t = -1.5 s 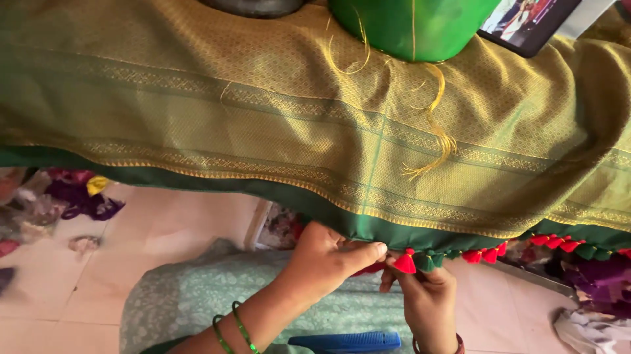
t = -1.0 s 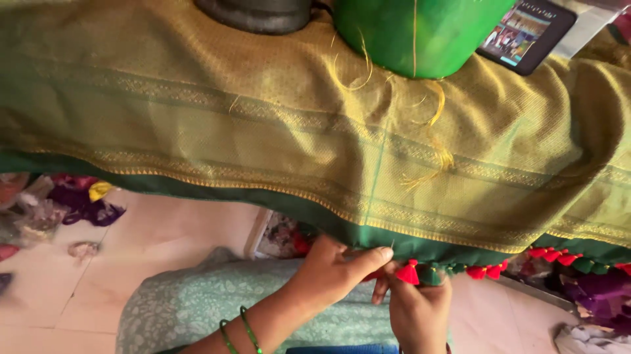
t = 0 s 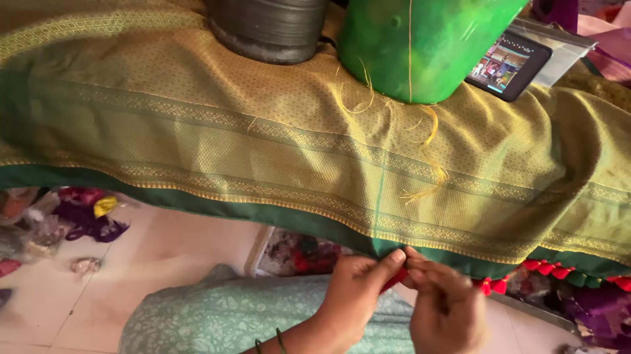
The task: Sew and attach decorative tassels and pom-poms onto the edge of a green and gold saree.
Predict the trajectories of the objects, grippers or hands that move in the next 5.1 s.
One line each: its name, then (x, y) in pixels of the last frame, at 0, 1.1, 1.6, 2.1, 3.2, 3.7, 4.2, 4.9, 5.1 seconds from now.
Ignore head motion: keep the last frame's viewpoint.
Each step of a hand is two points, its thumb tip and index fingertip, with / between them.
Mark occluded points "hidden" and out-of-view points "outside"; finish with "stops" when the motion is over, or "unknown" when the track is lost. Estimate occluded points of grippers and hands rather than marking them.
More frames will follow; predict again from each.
red silk thread bundle: (395, 278) (401, 262) (463, 228) (374, 309) (378, 288) (376, 281) (366, 280) (354, 290) (361, 293)
blue plastic comb: outside outside outside outside hidden hidden outside outside (448, 329)
sewing needle: hidden (428, 254) (564, 206) hidden hidden hidden hidden hidden hidden
left hand: (400, 257)/(412, 276) (397, 249)/(409, 259) (391, 250)/(397, 254) (386, 272)/(392, 271) (393, 267)/(390, 268) (390, 261)/(390, 258) (389, 258)/(385, 253) (387, 261)/(385, 259) (386, 259)/(385, 259)
right hand: (421, 271)/(429, 272) (460, 244)/(463, 243) (611, 224)/(593, 226) (379, 341)/(366, 330) (406, 291)/(397, 279) unknown

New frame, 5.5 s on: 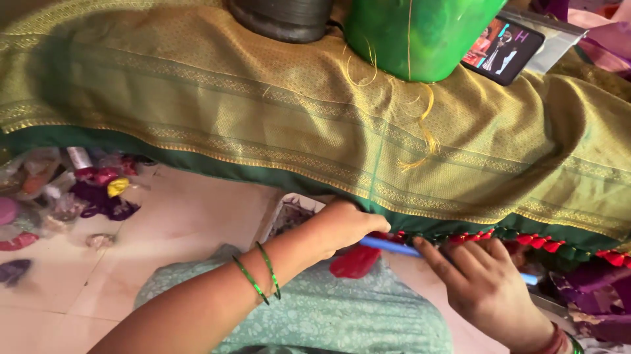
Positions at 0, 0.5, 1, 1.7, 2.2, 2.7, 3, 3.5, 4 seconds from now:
red silk thread bundle: (356, 262) (377, 250) (377, 254) (377, 270) (363, 271) (377, 253) (372, 258) (383, 255) (368, 272)
blue plastic comb: (439, 258) (446, 267) (447, 277) (471, 261) (471, 258) (421, 327) hidden hidden hidden
left hand: (387, 228)/(385, 231) (389, 231)/(391, 224) (390, 231)/(390, 225) (388, 232)/(387, 228) (390, 231)/(388, 234) (388, 235)/(383, 249) (377, 249)/(384, 257) (391, 237)/(392, 241) (384, 245)/(380, 242)
right hand: (458, 272)/(428, 244) (449, 276)/(418, 247) (447, 288)/(418, 267) (447, 279)/(419, 261) (445, 272)/(425, 256) (381, 325)/(381, 319) (384, 274)/(385, 252) (396, 244)/(388, 244) (392, 242)/(391, 233)

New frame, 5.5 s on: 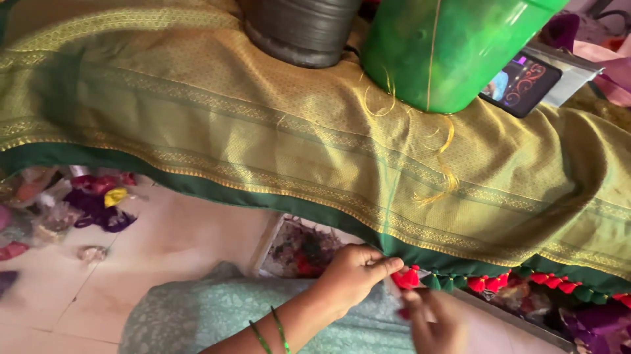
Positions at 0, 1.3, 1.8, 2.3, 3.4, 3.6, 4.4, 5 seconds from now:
red silk thread bundle: (401, 282) (383, 297) (378, 290) (385, 261) (378, 259) (374, 266) (363, 268) (370, 243)
gold thread strand: hidden hidden (390, 243) hidden (403, 269) (399, 274) (375, 238) (389, 238)
left hand: (399, 264)/(400, 268) (398, 258)/(400, 269) (396, 253)/(394, 266) (383, 244)/(385, 254) (383, 239)/(376, 257) (385, 243)/(379, 258) (381, 245)/(381, 249) (387, 240)/(383, 239)
right hand: (413, 294)/(413, 287) (472, 309)/(466, 308) (451, 307)/(446, 304) unknown

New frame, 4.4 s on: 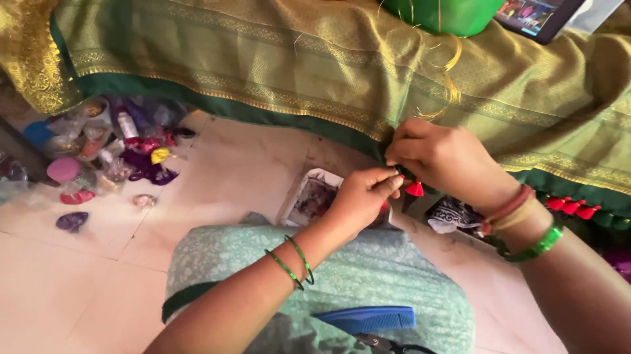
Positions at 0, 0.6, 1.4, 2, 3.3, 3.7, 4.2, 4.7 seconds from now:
red silk thread bundle: (385, 205) (392, 180) (395, 185) (387, 208) (394, 207) (395, 191) (388, 201) (405, 194)
gold thread strand: (396, 170) (410, 169) (410, 173) (411, 175) (419, 182) (418, 180) (416, 177) (419, 186)
left hand: (403, 182)/(403, 187) (409, 176)/(405, 177) (415, 185)/(412, 181) (407, 179)/(407, 177) (403, 183)/(406, 177) (407, 184)/(403, 183) (405, 183)/(404, 181) (408, 193)/(411, 187)
right hand: (400, 164)/(394, 160) (419, 158)/(423, 151) (423, 171)/(416, 166) (420, 183)/(424, 179) (437, 196)/(435, 184) (422, 175)/(412, 166) (432, 169)/(435, 162) (428, 185)/(421, 184)

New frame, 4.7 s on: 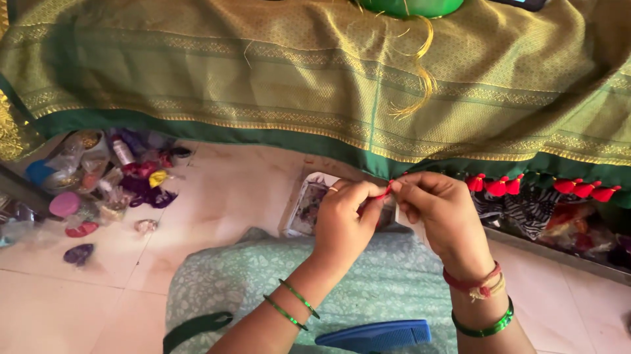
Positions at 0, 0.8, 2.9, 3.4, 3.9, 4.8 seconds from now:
red silk thread bundle: (376, 200) (368, 214) (367, 210) (369, 206) (359, 196) (367, 214)
right hand: (400, 185)/(394, 186) (399, 196)/(400, 191) (384, 184)/(386, 188) (385, 192)/(386, 201) (384, 169)/(384, 174) (386, 192)/(386, 196)

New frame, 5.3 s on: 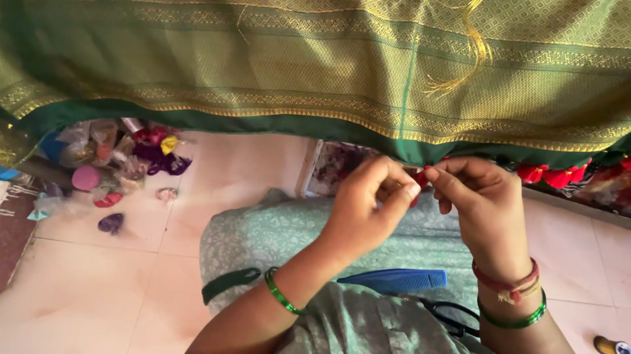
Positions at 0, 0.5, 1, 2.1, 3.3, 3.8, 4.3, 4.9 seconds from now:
red silk thread bundle: (418, 184) (425, 175) (424, 176) (412, 202) (419, 203) (416, 207) stops
left hand: (414, 188)/(406, 185) (426, 194)/(428, 187) (420, 192)/(422, 187) (432, 210)/(428, 203) (412, 173)/(405, 176) (429, 189)/(430, 182) (424, 184)/(420, 182) (419, 181)/(414, 182)
right hand: (433, 173)/(429, 175) (441, 182)/(448, 178) (450, 180)/(450, 165) (465, 158)/(468, 156) (463, 205)/(440, 189) (437, 208)/(438, 199) (447, 184)/(458, 153) (432, 185)/(467, 139)

